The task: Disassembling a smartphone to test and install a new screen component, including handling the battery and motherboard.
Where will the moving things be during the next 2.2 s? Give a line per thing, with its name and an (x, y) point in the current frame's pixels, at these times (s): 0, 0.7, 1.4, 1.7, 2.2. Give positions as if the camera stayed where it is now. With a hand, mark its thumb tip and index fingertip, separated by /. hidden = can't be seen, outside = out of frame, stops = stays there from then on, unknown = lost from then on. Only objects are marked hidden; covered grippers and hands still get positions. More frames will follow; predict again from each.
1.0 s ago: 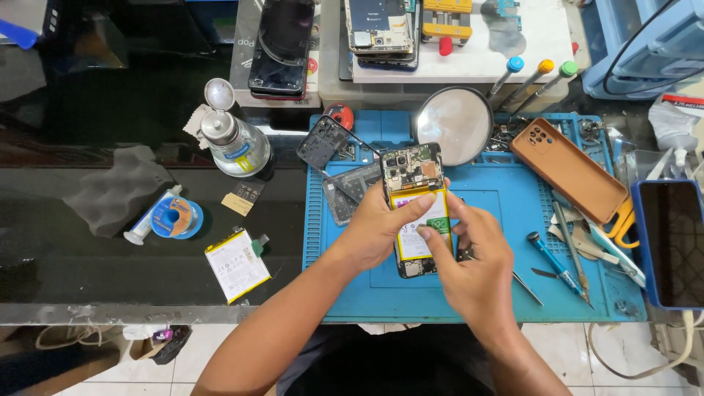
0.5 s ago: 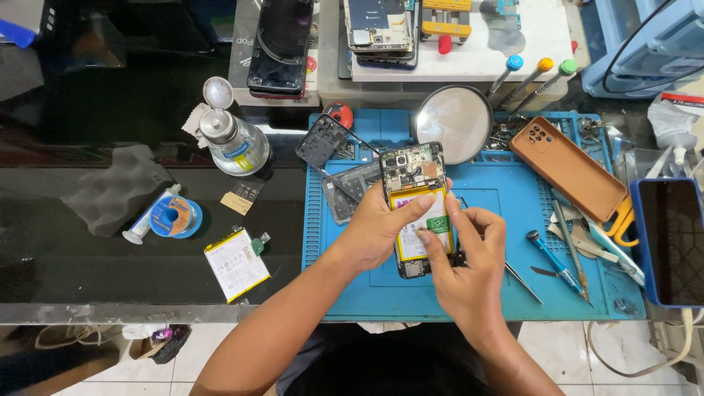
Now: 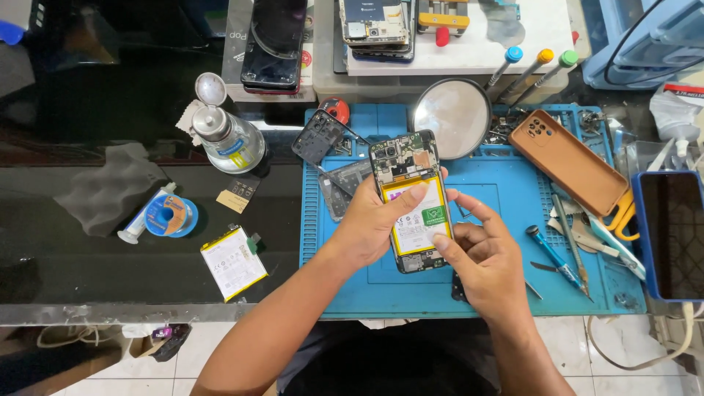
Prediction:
opened smartphone with exposed battery and motherboard: (412, 201) (453, 223) (452, 227) (452, 230) (454, 233)
left hand: (437, 187)/(435, 163) (453, 243)/(467, 213) (452, 248)/(470, 219) (451, 250)/(470, 223) (451, 256)/(471, 230)
right hand: (438, 242)/(458, 196) (467, 227)/(466, 200) (471, 228)/(467, 204) (465, 236)/(464, 208) (473, 240)/(473, 213)

